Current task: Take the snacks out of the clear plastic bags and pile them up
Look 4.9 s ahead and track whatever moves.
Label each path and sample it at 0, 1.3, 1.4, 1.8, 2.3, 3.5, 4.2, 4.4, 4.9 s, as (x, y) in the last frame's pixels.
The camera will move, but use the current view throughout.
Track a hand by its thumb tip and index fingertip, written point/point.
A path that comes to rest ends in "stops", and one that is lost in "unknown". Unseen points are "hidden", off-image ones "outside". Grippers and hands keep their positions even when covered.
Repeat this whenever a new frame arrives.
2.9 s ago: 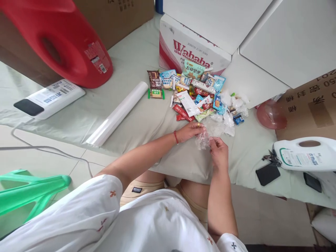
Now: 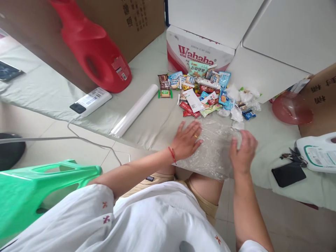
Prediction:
clear plastic wrap sheet: (211, 148) (196, 147) (196, 147) (196, 147) (196, 147) (196, 147) (213, 155) (216, 154) (222, 161)
dark red and green snack sticks: hidden hidden hidden (207, 142) (203, 144) (203, 144) (203, 144) (203, 144) (205, 152)
left hand: (201, 140)/(204, 128) (197, 138)/(199, 129) (197, 138)/(199, 128) (198, 139)/(199, 127) (198, 139)/(199, 127) (197, 138)/(200, 127) (203, 123)/(200, 126) (209, 118)/(210, 121) (216, 137)/(226, 145)

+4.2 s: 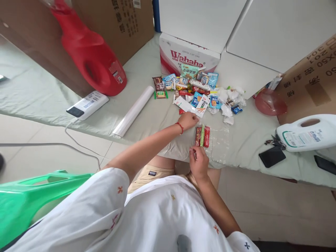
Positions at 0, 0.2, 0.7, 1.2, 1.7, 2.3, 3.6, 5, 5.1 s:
clear plastic wrap sheet: (210, 141) (212, 140) (217, 146) (214, 144) (210, 143) (211, 143) (200, 136) (209, 148) (209, 148)
dark red and green snack sticks: (200, 137) (200, 137) (202, 144) (205, 148) (205, 147) (205, 148) (200, 144) (205, 152) (206, 153)
red snack stick: (207, 137) (207, 137) (209, 140) (208, 142) (208, 140) (208, 142) (207, 141) (209, 144) (210, 144)
left hand: (198, 119)/(196, 121) (203, 114)/(204, 117) (210, 129)/(219, 137) (185, 134)/(195, 135) (192, 136)/(200, 135) (197, 123)/(197, 118) (192, 121)/(194, 121) (203, 146)/(206, 145) (203, 146)/(206, 146)
right hand: (191, 150)/(189, 149) (206, 153)/(204, 153) (211, 168)/(209, 167) (224, 163)/(224, 164) (227, 158)/(227, 161) (226, 157)/(229, 159) (201, 155)/(197, 155) (202, 180)/(197, 178) (215, 177)/(210, 175)

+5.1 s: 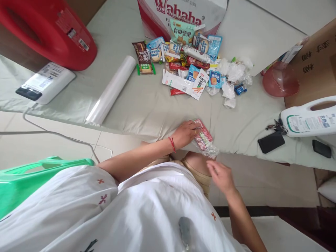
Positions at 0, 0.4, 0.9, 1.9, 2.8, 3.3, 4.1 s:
clear plastic wrap sheet: (205, 139) (202, 141) (201, 140) (199, 137) (201, 136) (196, 122) (193, 126)
dark red and green snack sticks: (201, 140) (200, 139) (199, 142) hidden hidden (193, 123) (191, 126)
red snack stick: (206, 132) (206, 132) (204, 130) (204, 131) (202, 123) (201, 118) (197, 124)
left hand: (198, 133)/(202, 133) (200, 132)/(203, 132) (197, 135)/(203, 136) (198, 142)/(205, 133) (196, 149)/(205, 135) (196, 121)/(193, 114) (198, 113)/(200, 107)
right hand: (209, 165)/(205, 163) (209, 155)/(203, 152) (201, 136)/(200, 137) (202, 141)/(202, 142) (202, 141)/(198, 133) (202, 128)/(204, 123) (188, 132)/(193, 131)

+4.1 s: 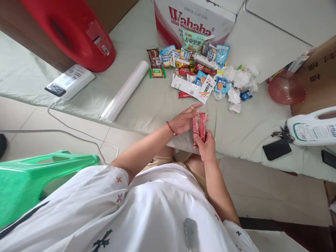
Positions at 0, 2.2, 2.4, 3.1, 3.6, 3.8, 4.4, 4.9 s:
clear plastic wrap sheet: (200, 127) (280, 87) stops
crumpled clear plastic wrap sheet: hidden (248, 70) (248, 70) (248, 70) (207, 107) (219, 104) (220, 108) (219, 108)
left hand: (204, 115)/(206, 110) (212, 110)/(213, 110) (212, 110)/(215, 111) (207, 99)/(210, 101) (212, 112)/(209, 106) (210, 109)/(206, 105) (213, 111)/(212, 107) (214, 110)/(212, 106)

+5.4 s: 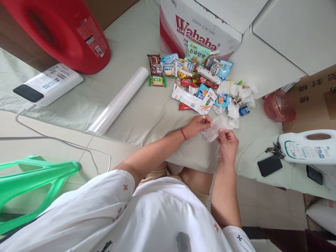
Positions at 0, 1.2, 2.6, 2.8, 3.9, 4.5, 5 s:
crumpled clear plastic wrap sheet: (217, 127) (213, 124) (220, 137) (217, 138) (205, 147) (201, 151) hidden
left hand: (216, 126)/(210, 125) (199, 105)/(197, 111) (221, 125)/(214, 124) (213, 118)/(206, 122) (198, 121)/(193, 140) (174, 132)/(171, 128) (206, 151)/(206, 152)
right hand: (222, 129)/(223, 133) (221, 135)/(224, 137) (234, 145)/(234, 143) (237, 149)/(237, 150) (217, 149)/(228, 137) (225, 135)/(223, 139) unknown

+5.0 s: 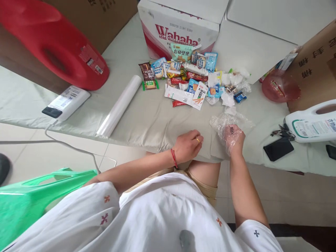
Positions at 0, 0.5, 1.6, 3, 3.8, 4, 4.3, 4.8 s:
crumpled clear plastic wrap sheet: hidden hidden (214, 145) (207, 124) (199, 133) (196, 132) (207, 138) (196, 135)
left hand: (202, 140)/(202, 141) (250, 135)/(240, 111) (181, 125)/(176, 131) (181, 116)/(176, 117) (180, 110)/(176, 110) (173, 104)/(172, 104) (200, 126)/(201, 125) (184, 126)/(185, 125)

